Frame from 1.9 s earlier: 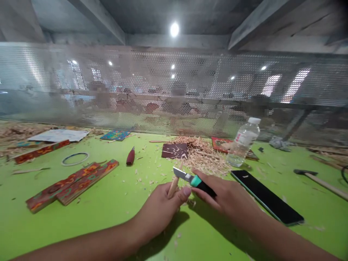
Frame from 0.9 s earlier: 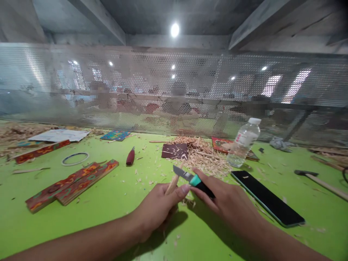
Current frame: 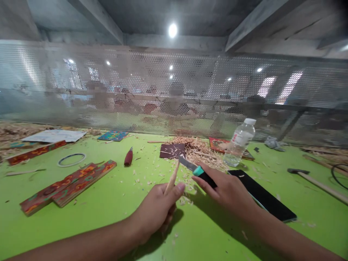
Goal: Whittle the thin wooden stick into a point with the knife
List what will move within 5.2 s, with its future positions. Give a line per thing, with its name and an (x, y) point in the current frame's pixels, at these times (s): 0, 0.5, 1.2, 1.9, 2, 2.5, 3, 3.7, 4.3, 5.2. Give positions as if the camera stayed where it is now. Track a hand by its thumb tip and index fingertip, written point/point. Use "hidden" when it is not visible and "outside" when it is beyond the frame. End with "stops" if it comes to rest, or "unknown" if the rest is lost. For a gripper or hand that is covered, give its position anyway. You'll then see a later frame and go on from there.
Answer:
thin wooden stick: (170, 187) (173, 190) (171, 191) (171, 190) (171, 189) (175, 202) (174, 198) (173, 196) (171, 186) (172, 191)
black and teal utility knife: (199, 172) (193, 190) (195, 179) (197, 175) (196, 178) (197, 178) (192, 194) (193, 193) (197, 178) (192, 185)
left hand: (188, 182)/(175, 200) (193, 190)/(175, 200) (193, 189)/(182, 199) (194, 189)/(178, 200) (188, 183)/(176, 196) (188, 189)/(184, 198) (198, 197)/(185, 206) (198, 194)/(183, 203) (189, 185)/(174, 200) (195, 191)/(181, 205)
right hand: (195, 176)/(194, 163) (191, 197)/(184, 180) (192, 185)/(189, 171) (195, 184)/(191, 166) (194, 184)/(190, 168) (195, 184)/(191, 171) (191, 204)/(185, 186) (192, 200)/(185, 184) (194, 184)/(191, 171) (191, 192)/(188, 174)

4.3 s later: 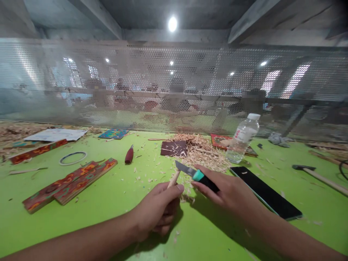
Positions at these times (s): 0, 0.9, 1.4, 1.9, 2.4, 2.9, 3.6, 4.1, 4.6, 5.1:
thin wooden stick: (172, 184) (173, 189) (175, 193) (175, 192) (174, 193) (175, 183) (189, 184) (179, 207) (167, 213) (165, 206)
black and teal utility knife: (198, 175) (193, 183) (193, 191) (197, 178) (194, 189) (199, 172) (211, 167) (210, 171) (200, 177) (186, 219)
left hand: (190, 183)/(175, 198) (196, 189)/(182, 202) (195, 193)/(190, 206) (190, 188)/(186, 195) (193, 190)/(182, 202) (185, 185)/(186, 187) (191, 190)/(192, 200) (183, 226)/(176, 203) (176, 224)/(170, 216) (183, 226)/(175, 226)
right hand: (195, 182)/(192, 168) (192, 189)/(189, 172) (193, 200)/(185, 184) (194, 184)/(192, 172) (191, 196)/(186, 179) (195, 178)/(197, 181) (196, 168)/(202, 179) (196, 177)/(196, 188) (188, 185)/(189, 189) (182, 235)/(179, 214)

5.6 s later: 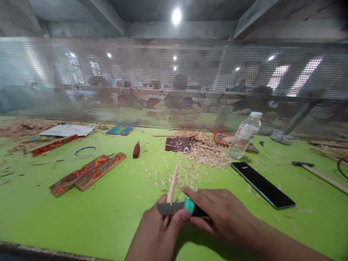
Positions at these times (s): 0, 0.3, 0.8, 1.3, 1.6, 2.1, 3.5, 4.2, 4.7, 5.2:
thin wooden stick: (171, 194) (169, 190) (172, 196) (170, 197) (171, 196) (167, 191) (171, 188) (172, 199) (167, 201) (169, 195)
black and teal utility knife: (189, 207) (188, 202) (189, 209) (192, 190) (197, 183) (192, 201) (193, 200) (193, 195) (200, 183) (196, 190)
left hand: (187, 206)/(185, 221) (184, 200)/(183, 214) (196, 215)/(191, 215) (188, 204)/(179, 225) (189, 207)/(177, 221) (187, 212)/(184, 207) (183, 201)/(183, 204) (184, 205)/(182, 216) (187, 207)/(180, 209) (181, 203)/(183, 210)
right hand: (190, 219)/(183, 192) (189, 214)/(182, 188) (189, 221)/(180, 196) (193, 201)/(187, 179) (196, 190)/(191, 173) (191, 213)/(183, 192) (190, 209)/(182, 190) (193, 202)/(188, 180) (197, 191)/(192, 175) (192, 198)/(187, 184)

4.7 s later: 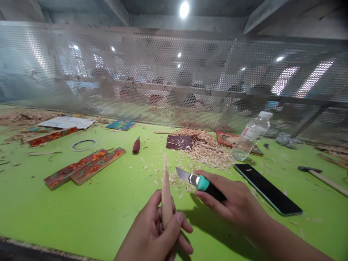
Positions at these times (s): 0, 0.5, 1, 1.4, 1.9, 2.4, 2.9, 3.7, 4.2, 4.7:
thin wooden stick: (167, 201) (169, 194) (168, 192) (168, 191) (172, 192) (170, 190) (168, 188) (169, 190) (172, 195) (174, 189)
black and teal utility knife: (202, 183) (198, 191) (198, 191) (193, 203) (190, 211) (188, 206) (186, 201) (197, 188) (193, 192) (194, 201)
left hand: (188, 209)/(180, 210) (182, 205)/(183, 212) (178, 201)/(179, 199) (189, 210)/(182, 212) (189, 208)/(185, 217) (183, 203)/(179, 215) (181, 195)/(180, 212) (184, 201)/(176, 217) (178, 196)/(176, 221) (182, 202)/(179, 219)
right hand: (200, 192)/(194, 174) (194, 200)/(189, 184) (193, 199)/(188, 184) (191, 216)/(183, 193) (188, 226)/(180, 196) (188, 220)/(181, 190) (186, 210)/(180, 188) (193, 198)/(188, 182) (193, 200)/(187, 179) (191, 210)/(183, 189)

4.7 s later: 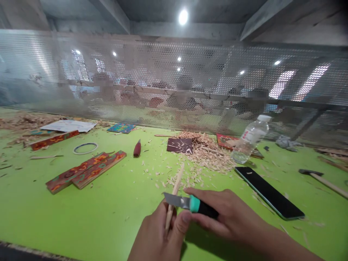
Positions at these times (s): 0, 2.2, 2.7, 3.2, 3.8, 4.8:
thin wooden stick: (175, 193) hidden hidden (177, 203) (174, 200) (172, 202)
black and teal utility knife: (195, 204) (214, 181) (202, 192) (197, 217) (193, 211) (192, 216)
right hand: (192, 214)/(184, 193) (207, 188)/(204, 191) (197, 200)/(193, 195) (193, 232)/(184, 208) (191, 222)/(184, 194) (194, 232)/(183, 201)

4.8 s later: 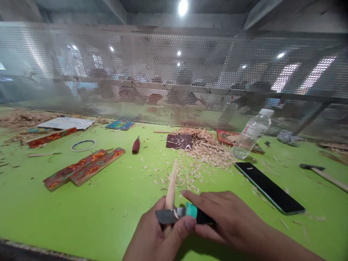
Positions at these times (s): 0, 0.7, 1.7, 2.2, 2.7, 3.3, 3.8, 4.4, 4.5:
thin wooden stick: (170, 198) (169, 200) (171, 198) (172, 194) (176, 205) (176, 200) (173, 201) (175, 197) (175, 196)
black and teal utility knife: (191, 212) (195, 197) (197, 185) (193, 204) (204, 181) (194, 212) (195, 197) (196, 206) (196, 204)
left hand: (193, 213)/(183, 225) (190, 207)/(181, 224) (193, 207)/(182, 229) (191, 205)/(188, 225) (196, 212)/(180, 237) (207, 217)/(206, 237) (192, 204)/(182, 235) (197, 206)/(189, 232) (196, 205)/(190, 229)
right hand: (193, 229)/(182, 197) (192, 206)/(185, 184) (194, 194)/(189, 176) (192, 217)/(183, 189) (201, 189)/(196, 171) (194, 225)/(184, 194) (196, 207)/(189, 182) (195, 217)/(186, 191) (195, 217)/(186, 189)

